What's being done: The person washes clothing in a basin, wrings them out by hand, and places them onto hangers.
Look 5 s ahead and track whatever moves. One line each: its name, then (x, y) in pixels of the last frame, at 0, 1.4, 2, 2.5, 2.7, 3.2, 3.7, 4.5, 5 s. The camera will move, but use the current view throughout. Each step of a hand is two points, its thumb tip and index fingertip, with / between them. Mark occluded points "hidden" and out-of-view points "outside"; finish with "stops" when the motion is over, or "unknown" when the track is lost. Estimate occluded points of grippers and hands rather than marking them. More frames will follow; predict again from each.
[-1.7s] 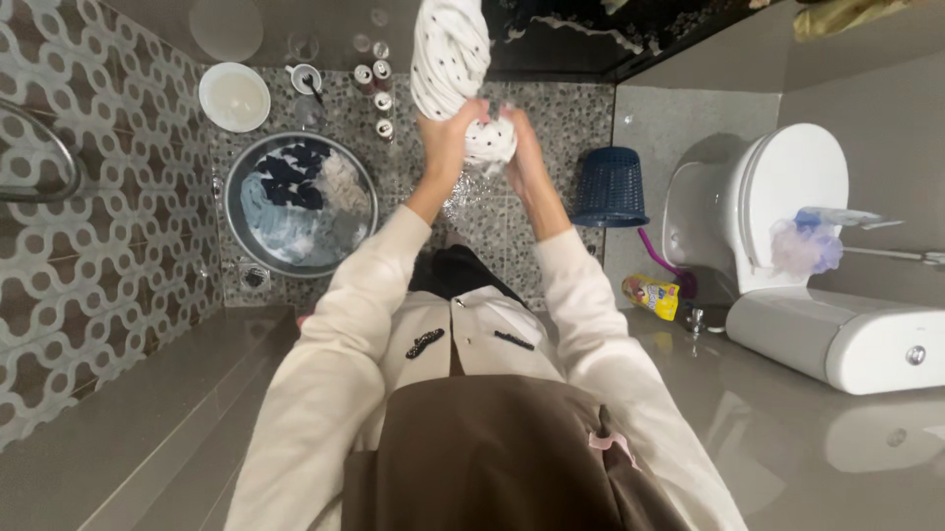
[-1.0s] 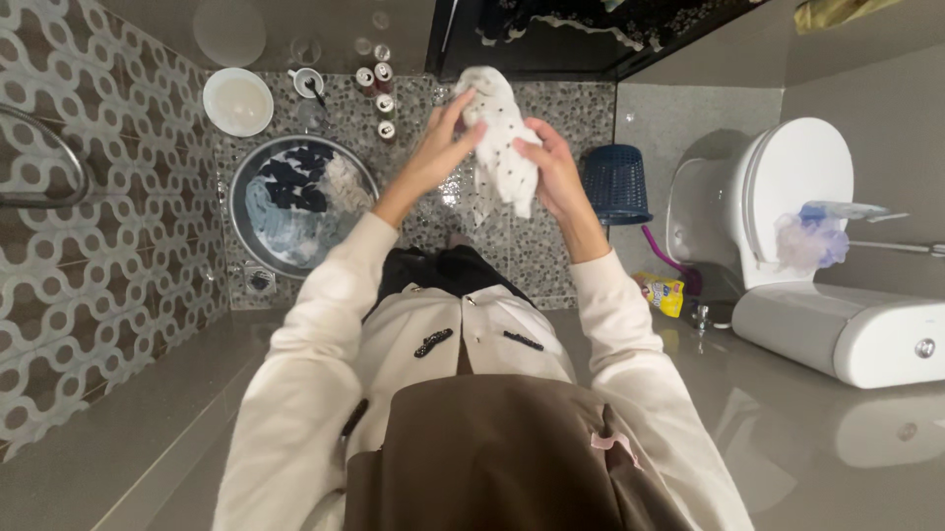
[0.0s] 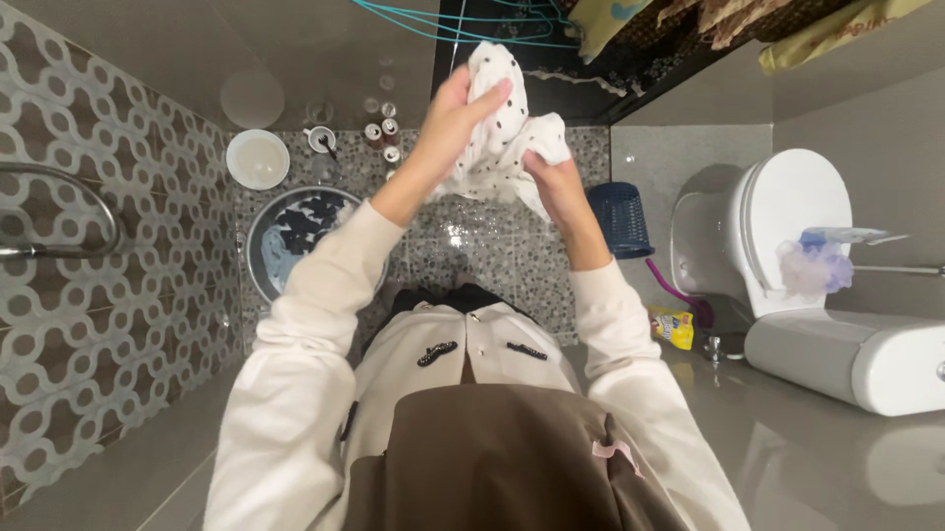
white polka-dot shirt: (505, 136) (463, 73) (479, 66) (484, 75) (482, 75) (493, 75) (497, 144) (502, 136) (487, 133)
left hand: (500, 82)/(501, 70) outside outside outside outside outside (410, 82)/(398, 76) (402, 112)/(430, 82) (376, 147)/(391, 109)
right hand: (524, 155)/(522, 126) (613, 40)/(621, 37) (638, 44)/(655, 40) (671, 22)/(687, 26) (688, 24)/(696, 36) (631, 24)/(666, 42) (619, 101)/(620, 96) (607, 124)/(590, 103) (601, 142)/(586, 123)

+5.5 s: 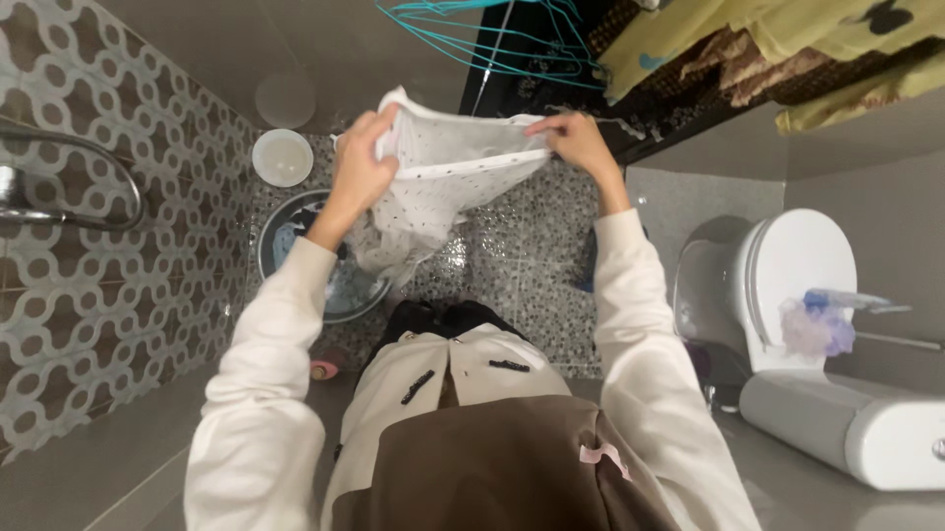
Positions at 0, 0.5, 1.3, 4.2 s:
white polka-dot shirt: (436, 177) (411, 133) (412, 154) outside
left hand: (387, 157)/(395, 108) (385, 141)/(398, 94) (376, 133)/(389, 88) outside
right hand: (551, 132)/(531, 119) outside outside unknown

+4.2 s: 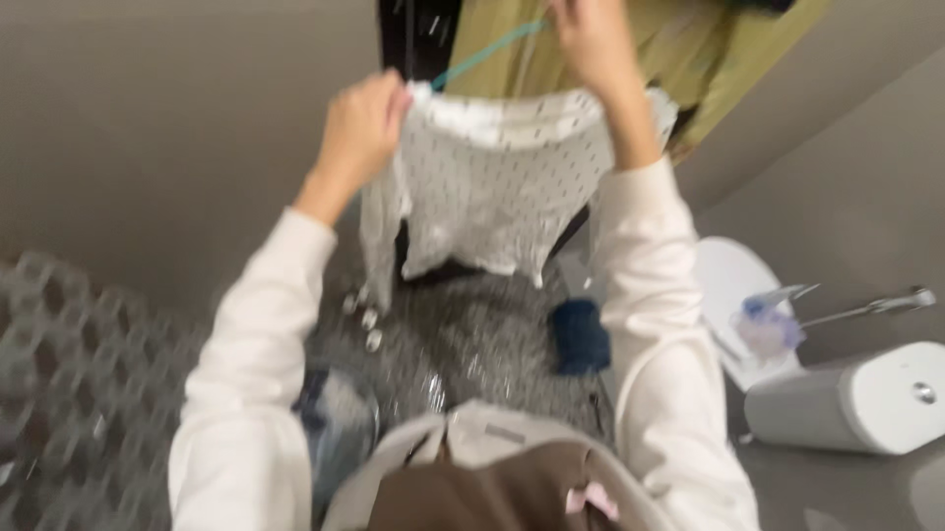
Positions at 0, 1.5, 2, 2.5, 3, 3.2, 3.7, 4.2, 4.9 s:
white polka-dot shirt: (495, 180) outside outside outside outside outside hidden hidden hidden
teal clothes hanger: (495, 52) outside outside hidden hidden hidden hidden hidden hidden
plain cream garment: (343, 401) (343, 401) (343, 401) (343, 401) (343, 401) (343, 401) (343, 401) (341, 278) (311, 276)
left hand: (406, 90)/(394, 94) outside outside outside (572, 24)/(569, 26) (508, 65)/(495, 49) (394, 345)/(390, 348) (392, 376)/(391, 381) (406, 341)/(417, 343)

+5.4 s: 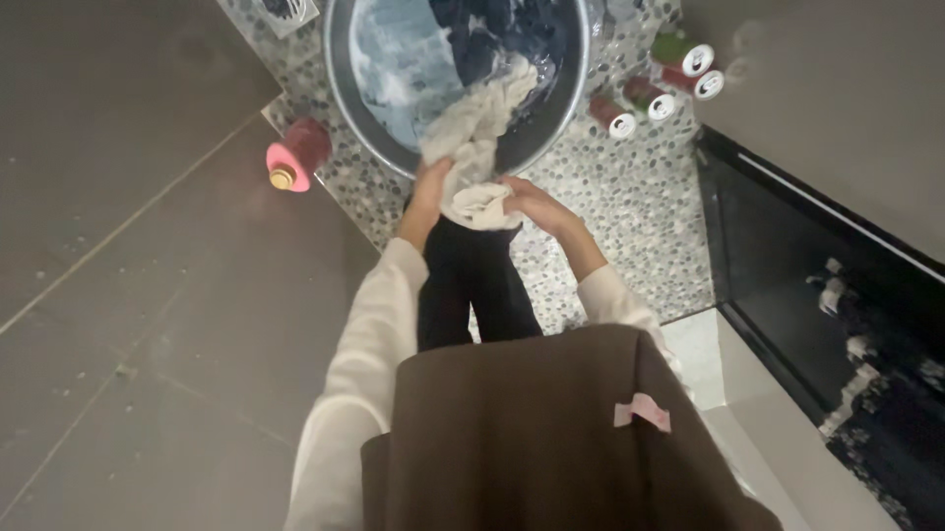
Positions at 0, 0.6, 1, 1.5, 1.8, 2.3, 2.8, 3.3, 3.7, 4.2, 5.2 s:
plain cream garment: (475, 148) (484, 131) (459, 86) (439, 70) (435, 73) (423, 89) (433, 80) (447, 101) (433, 114) (421, 157) (528, 193)
left hand: (451, 161)/(452, 149) (455, 139)/(444, 137) (394, 95)/(381, 76) (461, 124)/(447, 92) (458, 129)/(444, 118) (358, 141)/(347, 125) (387, 83)/(385, 80) (472, 160)/(482, 152) (472, 156)/(469, 151) (465, 215)/(462, 195) (435, 175)/(430, 151)
right hand: (502, 205)/(485, 181) (518, 147)/(516, 146) (537, 105)/(541, 100) (483, 117)/(485, 81) (501, 133)/(507, 126) (517, 103)/(521, 101) (453, 136)/(453, 119) (507, 189)/(490, 184) (500, 222)/(504, 224) (482, 195)/(481, 169) (608, 215)/(605, 192)

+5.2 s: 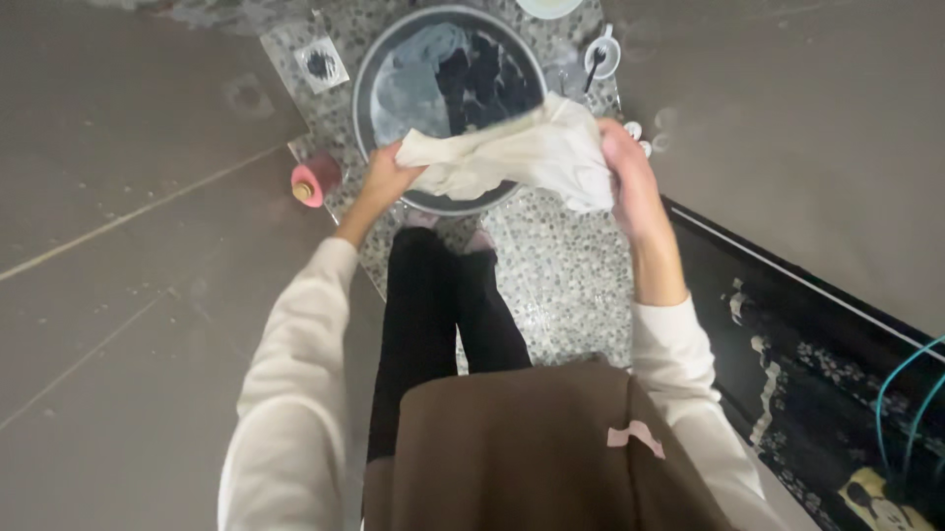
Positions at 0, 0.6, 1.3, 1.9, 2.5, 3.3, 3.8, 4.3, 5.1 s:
plain cream garment: (514, 155) (453, 97) (450, 95) (548, 86) (532, 45) (567, 34) (564, 64) (520, 87) (556, 29)
left hand: (429, 161)/(424, 142) (419, 141)/(407, 126) (408, 128)/(403, 122) (494, 113)/(501, 92) (519, 72)/outside (563, 13)/outside (579, 55)/(613, 10) (545, 14)/(582, 14) (547, 125)/(546, 90)
right hand: (585, 152)/(581, 138) (467, 112)/(485, 100) (468, 122)/(470, 112) (588, 85)/(569, 63) outside/(592, 4) (541, 111)/(639, 59) (528, 80)/(548, 51) (490, 116)/(484, 83) (526, 53)/(540, 22)

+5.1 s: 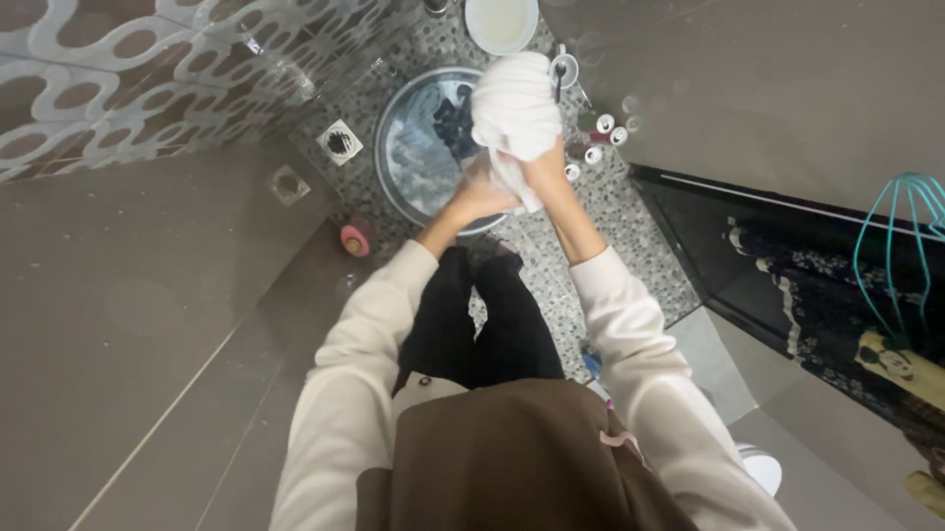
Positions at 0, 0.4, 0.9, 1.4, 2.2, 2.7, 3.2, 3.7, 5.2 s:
plain cream garment: (517, 118) (487, 128) (450, 102) (450, 126) (482, 102) (453, 69) (477, 92) (465, 60) (460, 57)
left hand: (530, 195)/(522, 165) (530, 180)/(520, 147) (513, 133)/(506, 112) (531, 136)/(529, 117) (502, 181)/(490, 114) (482, 93)/(438, 39) (492, 107)/(477, 52) (479, 91)/(443, 30) (499, 83)/(478, 53)
right hand: (497, 144)/(502, 117) (511, 199)/(515, 117) (514, 153)/(508, 120) (521, 111)/(502, 101) (472, 97)/(487, 33) outside (486, 59)/outside (458, 60)/(454, 2) (446, 31)/(458, 11)

